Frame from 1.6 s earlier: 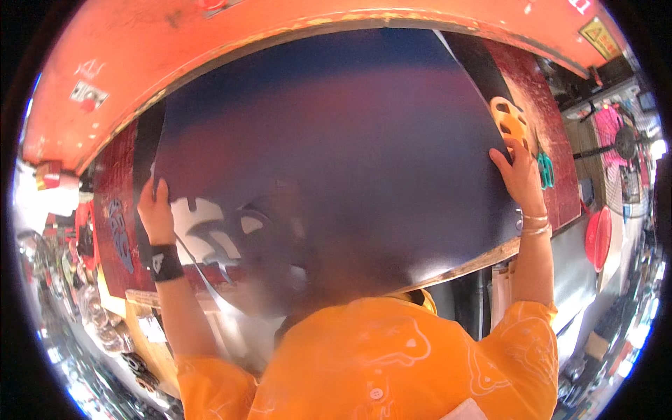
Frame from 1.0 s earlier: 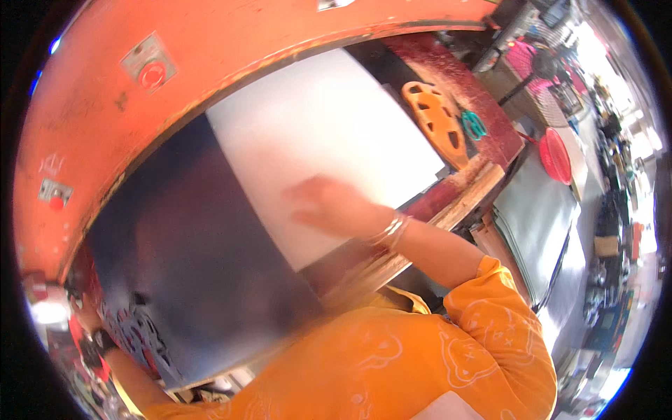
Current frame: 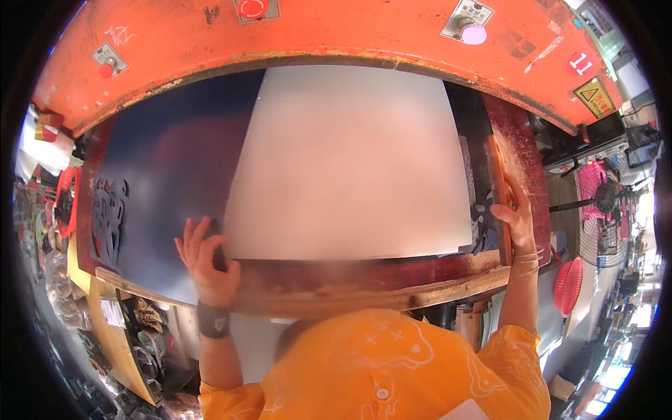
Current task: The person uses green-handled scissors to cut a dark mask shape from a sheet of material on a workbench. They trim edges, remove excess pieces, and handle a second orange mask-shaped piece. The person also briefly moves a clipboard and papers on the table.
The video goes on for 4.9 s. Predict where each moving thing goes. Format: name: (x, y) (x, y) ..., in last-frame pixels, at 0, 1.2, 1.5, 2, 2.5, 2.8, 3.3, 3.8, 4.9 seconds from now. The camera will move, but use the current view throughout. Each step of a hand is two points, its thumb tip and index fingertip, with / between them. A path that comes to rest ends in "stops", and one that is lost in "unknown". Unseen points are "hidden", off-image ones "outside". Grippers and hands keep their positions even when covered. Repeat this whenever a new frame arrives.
orange mask-shaped cutting die: (501, 194) (361, 85) stops
red sliding press table with wooden edge: (341, 278) (384, 192) (429, 165) (428, 133) (416, 130) (400, 131) (391, 133) (381, 124) (367, 119)
left hand: (224, 257)/(227, 237) (268, 196)/(261, 186) (411, 163)/(405, 152) (417, 114)/(401, 101) (395, 99)/(381, 83) (384, 102)/(367, 85) (385, 103)/(374, 89) (377, 102)/(372, 88) (376, 104)/(368, 98)
right hand: (490, 207)/(498, 170) (522, 210)/(528, 202) (588, 186)/(588, 183) (588, 158)/(584, 160) (574, 171)/(566, 167) (551, 175)/(544, 168) (559, 169)/(559, 166) (548, 177)/(548, 168) (592, 158)/(584, 158)

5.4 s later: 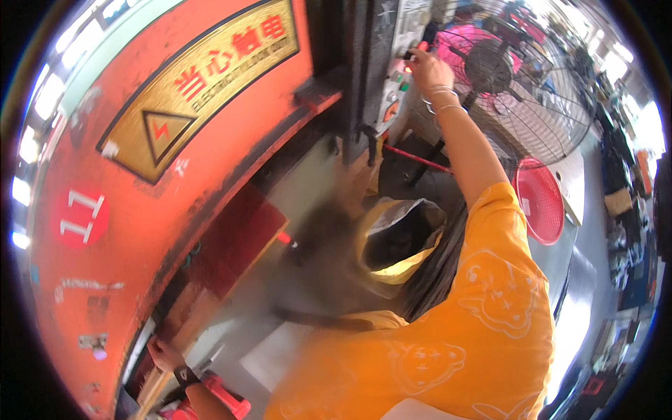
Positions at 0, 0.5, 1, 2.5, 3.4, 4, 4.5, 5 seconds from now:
dark blue material sheet: hidden (129, 409) (129, 409) (129, 409) (129, 409) (178, 413) (189, 405) (215, 381)
orange mask-shaped cutting die: hidden hidden (125, 370) (156, 413) (238, 378) stops
red sliding press table with wooden edge: (189, 310) (187, 313) (214, 351) outside stops
left hand: (157, 338)/(153, 334) (168, 331)/(167, 328) (218, 377)/(215, 373) outside outside outside outside outside/(151, 419)
right hand: (407, 64)/(417, 53) (408, 75)/(411, 64) (213, 330)/(195, 324) outside/(157, 404) (178, 401)/(168, 375) (159, 399)/(164, 389) (241, 400)/(246, 391) (277, 405)/(279, 396)

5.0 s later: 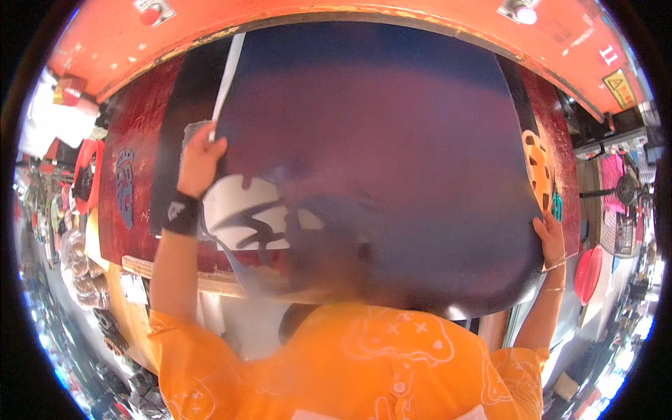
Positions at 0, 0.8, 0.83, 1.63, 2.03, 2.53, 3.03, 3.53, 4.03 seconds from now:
dark blue material sheet: (373, 163) (369, 132) stops
orange mask-shaped cutting die: (538, 168) (533, 158) (535, 160) (534, 165) (475, 158) (391, 135) (385, 29) stops
red sliding press table with wooden edge: (315, 289) (315, 289) (315, 289) (315, 289) (315, 289) (315, 289) (343, 221) (368, 147) (369, 88)
left hand: (222, 140)/(218, 124) (300, 182)/(291, 140) (342, 216)/(344, 171) (350, 245)/(356, 210) (353, 241)/(359, 214) (362, 241)/(363, 217) (344, 232)/(349, 216) (343, 177)/(344, 167) (346, 108)/(337, 106)
right hand: (539, 210)/(537, 206) (516, 165)/(533, 148) (521, 171)/(538, 153) (528, 195)/(539, 163) (467, 214)/(485, 158) (374, 187)/(387, 141) (424, 171)/(443, 134) (444, 110)/(447, 94) (473, 67)/(477, 56)

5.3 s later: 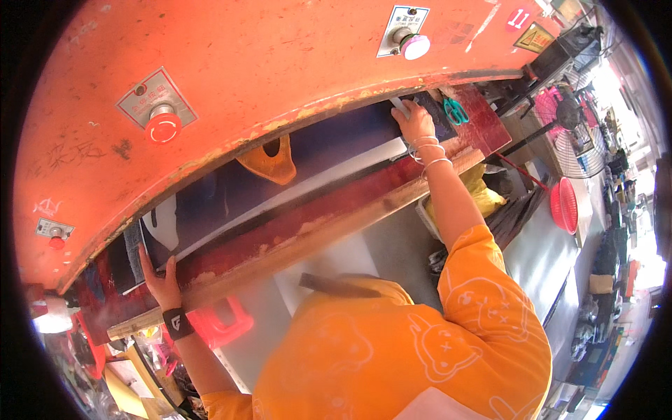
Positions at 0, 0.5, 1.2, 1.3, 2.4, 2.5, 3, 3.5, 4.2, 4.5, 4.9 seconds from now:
dark blue material sheet: (294, 163) (281, 167) (307, 184) (309, 185) (290, 219) stops
orange mask-shaped cutting die: (269, 160) (269, 160) (269, 160) (269, 160) (269, 160) (269, 160) (280, 231) (269, 226) (244, 172) stops
red sliding press table with wooden edge: (304, 215) (293, 221) (308, 270) (311, 278) (319, 308) (319, 308) (319, 308) (319, 308) (287, 227) (275, 207) (279, 202)
white cutting board: (299, 190) (282, 195) (299, 250) (302, 258) (188, 317) stops
left hand: (170, 258)/(142, 243) (158, 253)/(137, 245) (172, 304)/(156, 293) (176, 312)/(158, 301) (190, 348)/(160, 344) (232, 333)/(207, 316) (293, 314)/(286, 297) (296, 311)/(289, 292) (276, 266)/(272, 262) (261, 238)/(259, 235) (257, 234)/(254, 232)
right hand: (391, 110)/(402, 102) (382, 120)/(398, 113) (414, 160)/(428, 149) (419, 168)/(432, 156) (405, 211)/(420, 178) (342, 253)/(343, 208) (284, 269)/(273, 219) (285, 263)/(270, 217) (409, 99)/(398, 104) (439, 32)/(428, 47) (420, 39)/(409, 53)

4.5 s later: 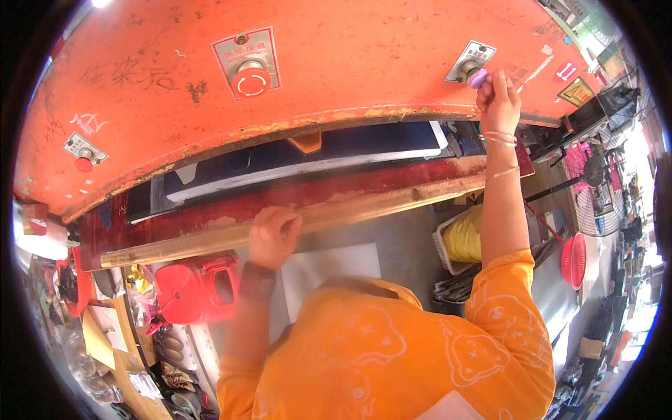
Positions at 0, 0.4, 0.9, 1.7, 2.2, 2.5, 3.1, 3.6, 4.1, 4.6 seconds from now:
orange mask-shaped cutting die: (307, 142) (307, 142) (307, 142) (307, 142) (321, 217) (372, 252) (404, 227) (401, 228) (408, 235) (406, 229)
red sliding press table with wooden edge: (310, 197) (314, 194) (315, 201) (317, 238) (336, 332) stops
left hand: (296, 220)/(295, 216) (293, 215)/(291, 213) (291, 221)/(290, 219) (306, 266)/(304, 265) (274, 229)/(278, 205) (280, 248)/(284, 226) (317, 278)/(316, 253) (289, 248)/(299, 255) (349, 309)/(346, 285) (327, 275)/(316, 283)
right hand: (498, 70)/(487, 82) (484, 73)/(472, 84) (409, 192)/(411, 186) (399, 234)/(399, 217) (312, 262)/(316, 208) (384, 275)/(382, 209) (396, 261)/(397, 219) (392, 263)/(397, 227) (493, 242)/(501, 223) (383, 260)/(387, 230)

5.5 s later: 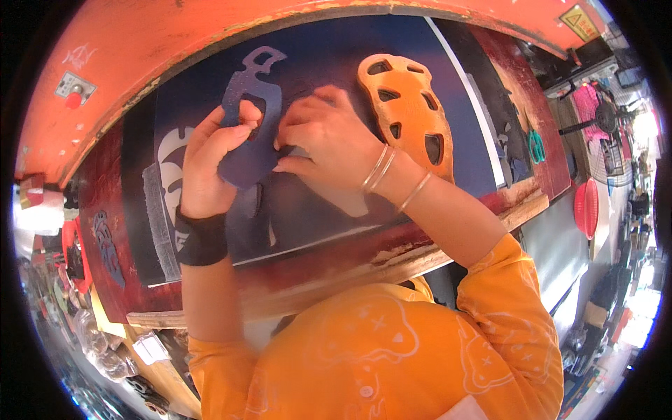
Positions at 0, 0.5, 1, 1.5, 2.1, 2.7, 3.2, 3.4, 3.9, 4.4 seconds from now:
dark blue mask-shaped cutout: (252, 121) (230, 151) (255, 154) (262, 150) (246, 148) (250, 148) (309, 145) (297, 121) (333, 164) (325, 162)
dark blue scrap trimming: (294, 131) (367, 78) (300, 83) (328, 55) (352, 49) (421, 59) hidden hidden hidden hidden
left hand: (230, 134)/(245, 122) (193, 163)/(198, 160) (213, 122)/(221, 108) (311, 163)/(272, 123) (285, 166)/(273, 185) (276, 176)/(264, 194) (314, 68)/(309, 92) (309, 80)/(296, 84) (321, 129)/(330, 112) (312, 105)/(320, 73)
right hand: (289, 170)/(286, 147) (403, 56)/(396, 49) (279, 144)/(293, 128) (291, 89)/(325, 91) (345, 32)/(368, 44) (459, 35)/(475, 59) (342, 202)/(329, 193) (353, 88)/(341, 71) (342, 69)/(330, 53) (350, 59)/(338, 58)

